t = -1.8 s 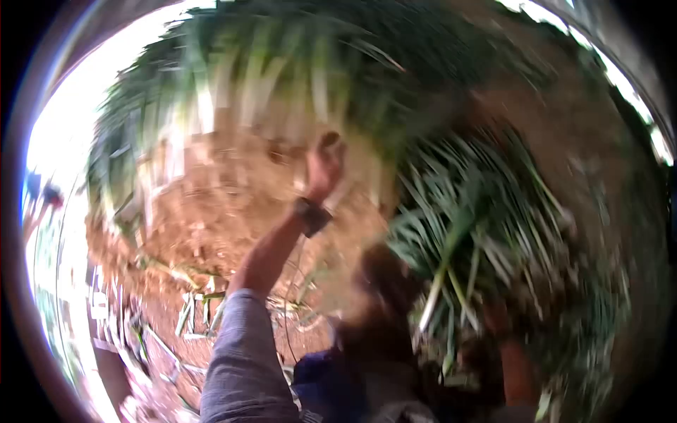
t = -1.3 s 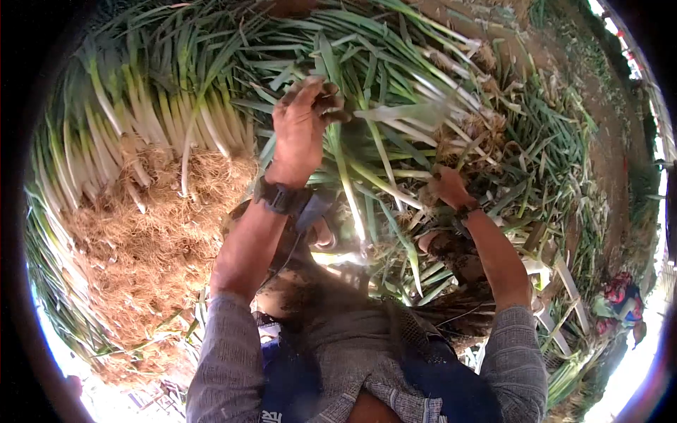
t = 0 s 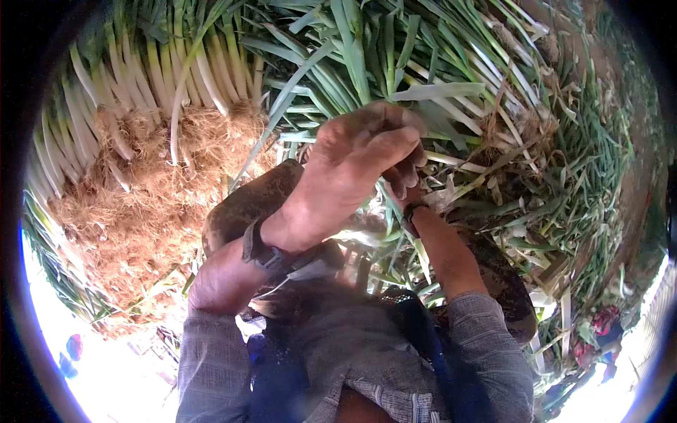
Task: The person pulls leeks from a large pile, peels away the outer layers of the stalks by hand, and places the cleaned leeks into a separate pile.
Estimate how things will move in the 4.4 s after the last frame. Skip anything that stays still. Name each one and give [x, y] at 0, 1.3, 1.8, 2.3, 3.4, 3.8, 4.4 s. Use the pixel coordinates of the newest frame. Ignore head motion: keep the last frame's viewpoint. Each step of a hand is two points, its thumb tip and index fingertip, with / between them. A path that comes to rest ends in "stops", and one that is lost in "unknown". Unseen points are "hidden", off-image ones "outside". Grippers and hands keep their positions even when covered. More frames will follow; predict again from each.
bunch of leeks: hidden [595, 146] [417, 101] [403, 79] [363, 66] [370, 73] [338, 107]
left hand: [411, 127]/[417, 128] [552, 208]/[544, 177] [458, 102]/[466, 95] [434, 65]/[438, 75] [399, 57]/[406, 62] [399, 79]/[398, 83] [378, 110]/[373, 114]
right hand: [384, 179]/[397, 160] [572, 240]/[592, 210] [477, 296]/[474, 273] [567, 351]/[584, 331] [442, 362]/[453, 347] [399, 327]/[403, 309] [453, 168]/[457, 154]

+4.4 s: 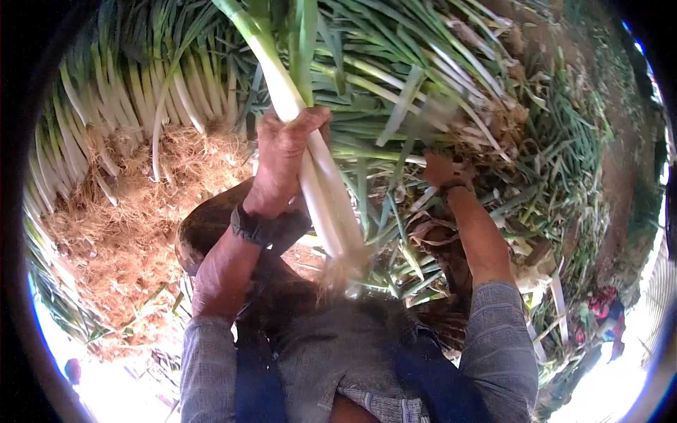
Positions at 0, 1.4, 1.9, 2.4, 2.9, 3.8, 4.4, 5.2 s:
bunch of leeks: [291, 111] [342, 165] [352, 155] [377, 209] [375, 198] [420, 302] hidden hidden
left hand: [325, 109]/[324, 114] [370, 179]/[375, 177] [369, 184]/[363, 170] [381, 250]/[382, 240] [376, 234]/[378, 226] [352, 376]/[362, 348] unknown
right hand: [423, 167]/[427, 153] [366, 247]/[375, 231] [485, 281]/[487, 267] [402, 177]/[410, 176] [581, 316]/[599, 299] [431, 306]/[434, 264] [173, 324]/[129, 279] [412, 201]/[412, 191]

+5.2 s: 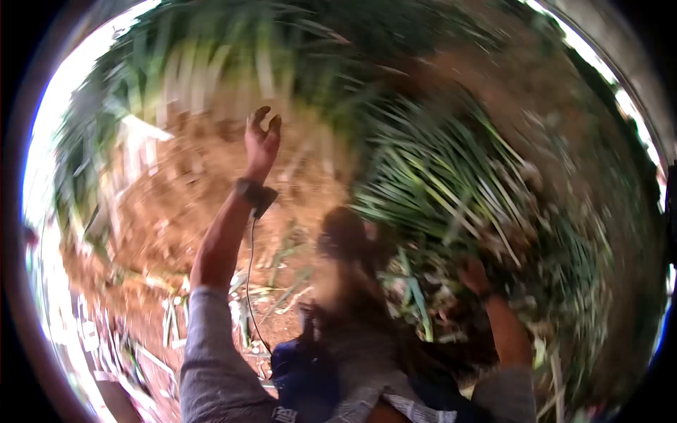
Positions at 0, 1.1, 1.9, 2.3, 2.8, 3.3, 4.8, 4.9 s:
bunch of leeks: hidden [475, 188] [486, 192] [474, 233] [424, 210] [435, 234] [427, 231] [426, 231]
left hand: [274, 113]/[270, 107] [477, 221]/[478, 219] [474, 242]/[472, 243] [459, 245]/[451, 247] [440, 230]/[439, 215] [443, 246]/[445, 240] [426, 208]/[431, 214] [418, 198]/[425, 206]
right hand: [458, 262]/[458, 258] [479, 212]/[490, 197] [483, 201]/[483, 199] [463, 255]/[471, 249] [497, 301]/[500, 295] [446, 244]/[449, 249] [432, 275]/[434, 264] [430, 279]/[432, 268]

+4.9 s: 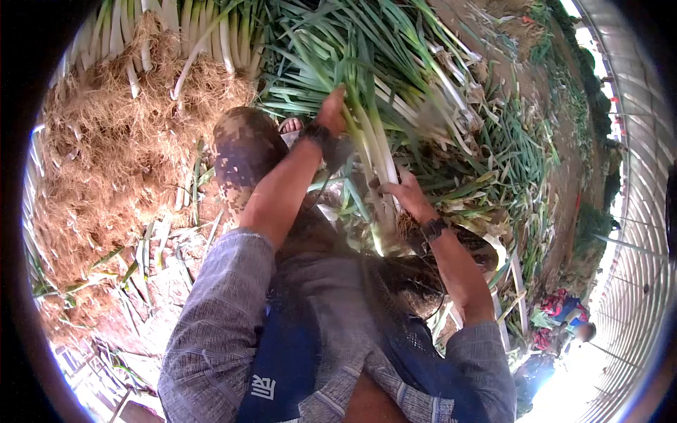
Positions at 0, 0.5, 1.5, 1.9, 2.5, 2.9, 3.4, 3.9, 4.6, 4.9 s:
bunch of leeks: [362, 122] [366, 125] [402, 94] [380, 66] [369, 74] [364, 81] [353, 78] [395, 122] [369, 105] [354, 93]
single leek: hidden hidden hidden hidden hidden [361, 131] [375, 109] hidden hidden hidden
left hand: [347, 82]/[357, 91] [348, 82]/[347, 91] [413, 108]/[423, 94] [397, 66]/[391, 63] [383, 67]/[375, 64] [372, 97]/[374, 88] [367, 82]/[363, 85] [404, 110]/[397, 122] [385, 117]/[382, 114] [372, 90]/[367, 96]
right hand: [377, 184]/[376, 167] [371, 182]/[374, 171] [460, 231]/[465, 232] [529, 232]/[540, 218] [438, 192]/[435, 186] [372, 168]/[374, 158] [375, 147]/[371, 148] [404, 156]/[396, 141] [400, 236]/[387, 237] [536, 228]/[540, 213]

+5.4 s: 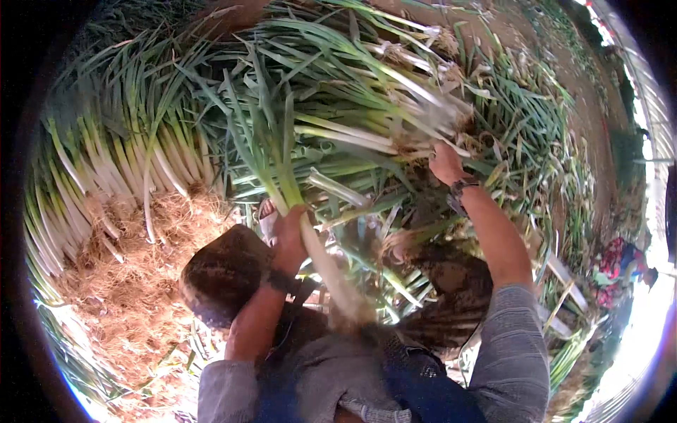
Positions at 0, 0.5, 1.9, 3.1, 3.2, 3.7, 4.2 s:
bunch of leeks: [291, 209] [301, 207] [291, 206] [272, 196] [282, 210] [296, 229] [294, 209]
pair of leeks: [407, 114] [362, 112] [302, 173] [363, 104] [310, 179] hidden hidden
left hand: [301, 203]/[306, 206] [317, 207]/[320, 213] [307, 201]/[312, 204] [290, 188]/[302, 187] [287, 186]/[304, 208] [302, 207]/[315, 198] [326, 200]/[319, 189]
right hand: [429, 153]/[432, 141] [380, 130]/[384, 121] [322, 224]/[314, 214] [384, 198]/[390, 176] [345, 251]/[353, 241] [312, 259]/[316, 247] [349, 295]/[357, 276]

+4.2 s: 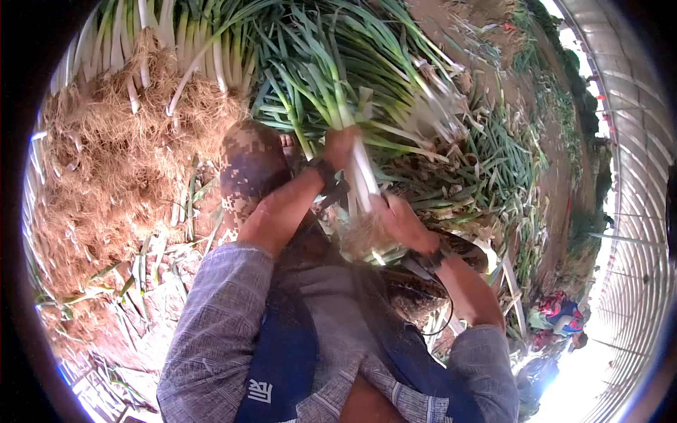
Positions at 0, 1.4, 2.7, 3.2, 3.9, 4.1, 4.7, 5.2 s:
bunch of leeks: [345, 129] [402, 145] hidden hidden hidden hidden hidden hidden
leek with long green leaves: hidden hidden hidden hidden [393, 140] [393, 140] [379, 144] [436, 116]
left hand: [361, 140]/[357, 130] [392, 164]/[389, 153] unknown
right hand: [369, 211]/[376, 201] [460, 177]/[445, 164] [333, 129]/[339, 95] [331, 194]/[335, 184] [368, 184]/[367, 181] [385, 162]/[386, 165] [397, 154]/[397, 141] [461, 137]/[462, 124]

